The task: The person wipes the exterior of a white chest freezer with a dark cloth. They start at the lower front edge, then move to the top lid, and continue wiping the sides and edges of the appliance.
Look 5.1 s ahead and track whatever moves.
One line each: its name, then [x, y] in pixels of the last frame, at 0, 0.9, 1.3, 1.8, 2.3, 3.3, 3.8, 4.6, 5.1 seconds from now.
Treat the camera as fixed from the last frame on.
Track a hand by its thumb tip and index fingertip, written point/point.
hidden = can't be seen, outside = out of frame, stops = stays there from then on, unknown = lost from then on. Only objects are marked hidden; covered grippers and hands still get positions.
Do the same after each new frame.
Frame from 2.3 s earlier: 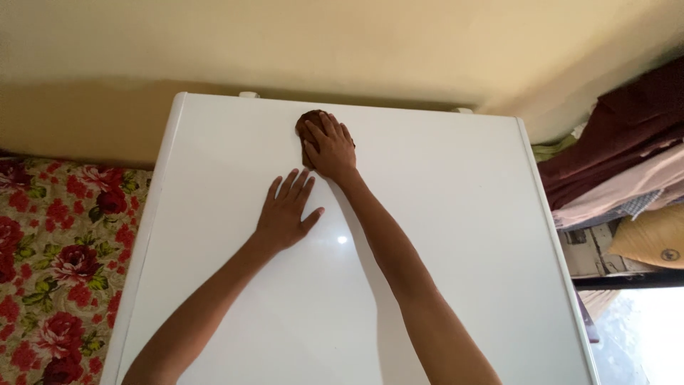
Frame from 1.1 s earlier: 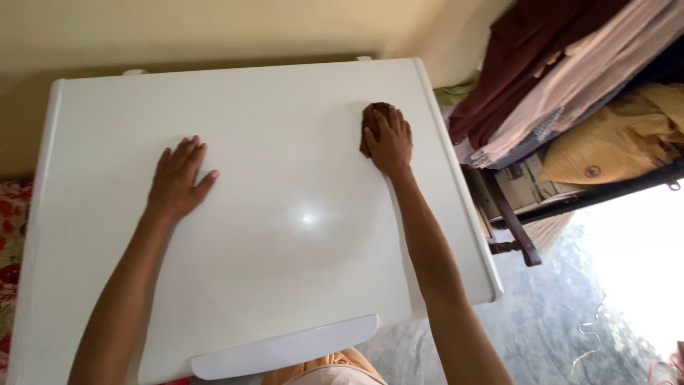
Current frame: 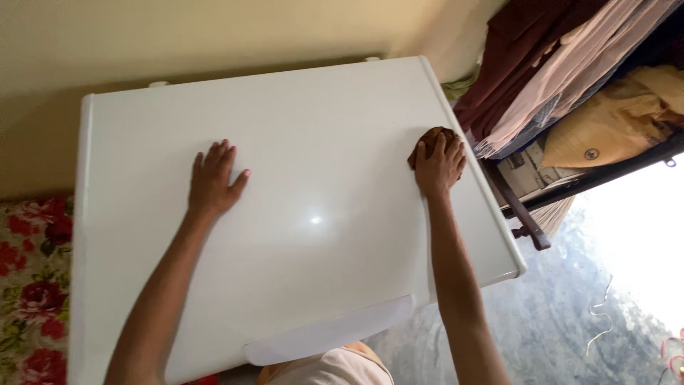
dark brown cloth: [435, 151] [338, 138] [296, 123] [253, 102] [202, 108] [265, 141] [349, 141] [440, 160] [413, 162]
left hand: [248, 172]/[231, 147] [181, 186]/[174, 162] [175, 189]/[168, 165] [170, 188]/[164, 163] [170, 188]/[164, 163] [181, 187]/[173, 163] [180, 186]/[172, 163] stops
right hand: [422, 144]/[444, 133] [319, 134]/[344, 119] [276, 123]/[299, 104] [233, 104]/[251, 82] [186, 118]/[191, 94] [250, 148]/[260, 124] [332, 143]/[345, 122] [426, 151]/[456, 144] [396, 155]/[426, 145]

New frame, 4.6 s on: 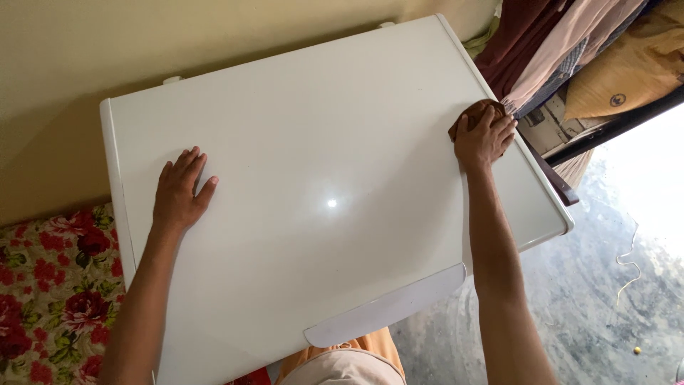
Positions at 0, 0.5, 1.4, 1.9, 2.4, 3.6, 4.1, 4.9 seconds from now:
dark brown cloth: [479, 125] [451, 130] [263, 133] [176, 137] [122, 132] [297, 62] [269, 79] [124, 114]
left hand: [215, 179]/[203, 155] [212, 178]/[200, 155] [203, 182]/[192, 159] [182, 173]/[156, 150] [170, 171]/[138, 149] [170, 178]/[124, 166] [120, 173]/[117, 165] [112, 168]/[101, 158]
right hand: [464, 117]/[494, 106] [433, 124]/[463, 110] [240, 145]/[260, 111] [161, 156]/[161, 122] [106, 144]/[100, 118] [283, 57]/[297, 42] [253, 82]/[267, 61] [109, 134]/[107, 105]

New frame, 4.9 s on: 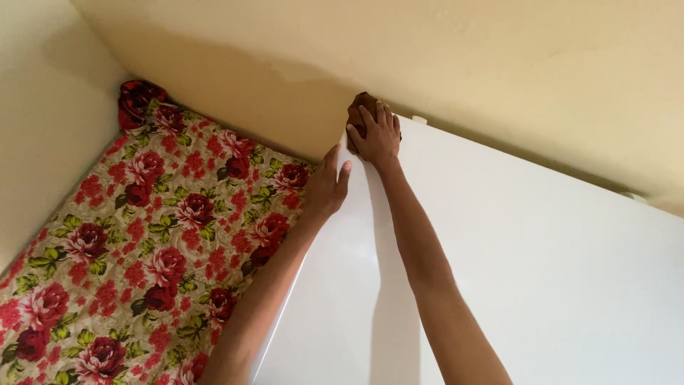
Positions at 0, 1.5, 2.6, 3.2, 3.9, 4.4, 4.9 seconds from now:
dark brown cloth: [369, 121] [376, 168] [500, 213] [432, 202] [366, 180] [353, 211] [393, 219]
left hand: [347, 163]/[336, 143] [361, 185]/[346, 160] [353, 187]/[344, 168] [335, 177]/[336, 158] [344, 184]/[340, 159] [356, 194]/[358, 172] [371, 212]/[362, 179]
right hand: [349, 127]/[363, 106] [362, 173]/[373, 150] [483, 210]/[507, 200] [411, 205]/[436, 187] [342, 186]/[366, 165] [328, 226]/[340, 187] [377, 229]/[387, 205]

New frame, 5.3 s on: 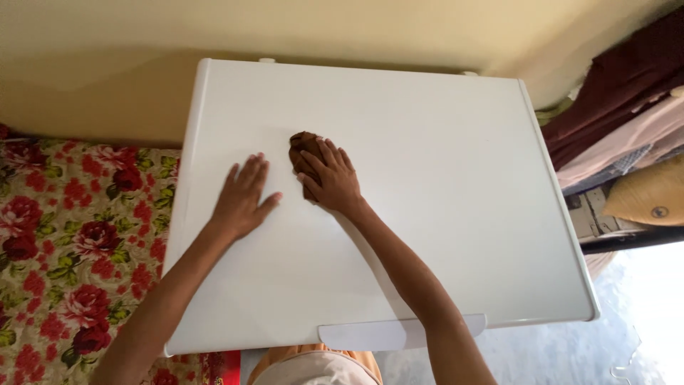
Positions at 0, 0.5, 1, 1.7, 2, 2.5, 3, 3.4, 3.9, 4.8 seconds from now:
dark brown cloth: [312, 163] [378, 163] [430, 157] [522, 162] [524, 165] [525, 169] [510, 174] [464, 168] [386, 153] [238, 155]
left hand: [280, 194]/[263, 160] [365, 206]/[351, 172] [412, 213]/[398, 183] [421, 204]/[412, 178] [422, 200]/[412, 177] [416, 200]/[410, 177] [407, 202]/[403, 176] [364, 217]/[361, 188] [267, 241]/[261, 209] [187, 240]/[185, 211]
right hand: [301, 177]/[306, 152] [365, 174]/[371, 150] [417, 165]/[425, 145] [508, 165]/[520, 150] [511, 167]/[523, 152] [510, 169]/[523, 156] [493, 171]/[511, 161] [447, 167]/[466, 155] [369, 155]/[387, 139] [222, 164]/[228, 139]

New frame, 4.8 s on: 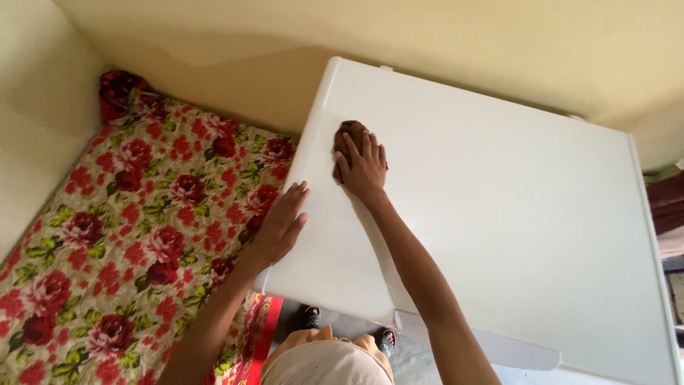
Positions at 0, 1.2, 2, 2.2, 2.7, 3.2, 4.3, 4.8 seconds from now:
dark brown cloth: [354, 150] [323, 202] [406, 200] [435, 207] [515, 235] [614, 266] [662, 323] [603, 316]
left hand: [304, 215]/[306, 189] [310, 210]/[300, 178] [407, 244]/[400, 206] [437, 253]/[430, 214] [519, 289]/[510, 240] [547, 296]/[548, 258] [546, 295]/[544, 260] [494, 299]/[501, 267]
right hand: [339, 155]/[349, 133] [313, 213]/[311, 190] [394, 213]/[400, 189] [423, 220]/[431, 196] [504, 247]/[514, 223] [595, 268]/[616, 252] [646, 319]/[672, 312] [585, 312]/[614, 303]

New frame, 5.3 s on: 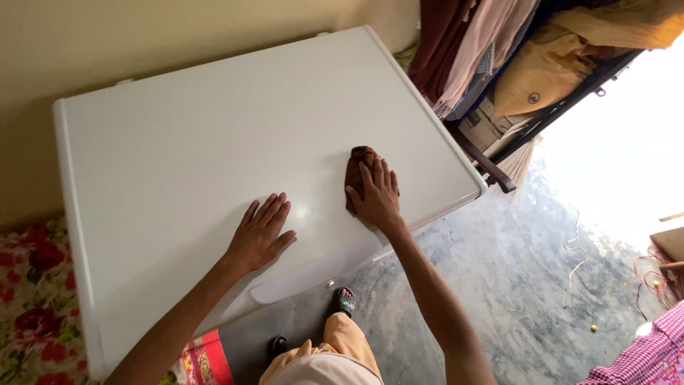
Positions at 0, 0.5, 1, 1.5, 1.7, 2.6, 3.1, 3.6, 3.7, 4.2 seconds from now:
dark brown cloth: [364, 176] [320, 177] [269, 180] [189, 205] [162, 217] [127, 297] [158, 328] [158, 323] [157, 317] [156, 261]
left hand: [293, 234]/[286, 203] [252, 249]/[239, 218] [191, 268]/[171, 242] [131, 275]/[111, 251] [88, 292]/[94, 256] [58, 321]/[93, 268] [131, 302]/[135, 300] [150, 338]/[139, 311] [146, 334]/[132, 305] [130, 276]/[122, 255]
right hand: [349, 188]/[363, 161] [305, 192]/[316, 163] [255, 198]/[263, 167] [179, 227]/[179, 192] [153, 238]/[150, 204] [119, 316]/[104, 292] [152, 345]/[138, 330] [160, 333]/[139, 318] [160, 327]/[138, 312] [147, 273]/[131, 262]

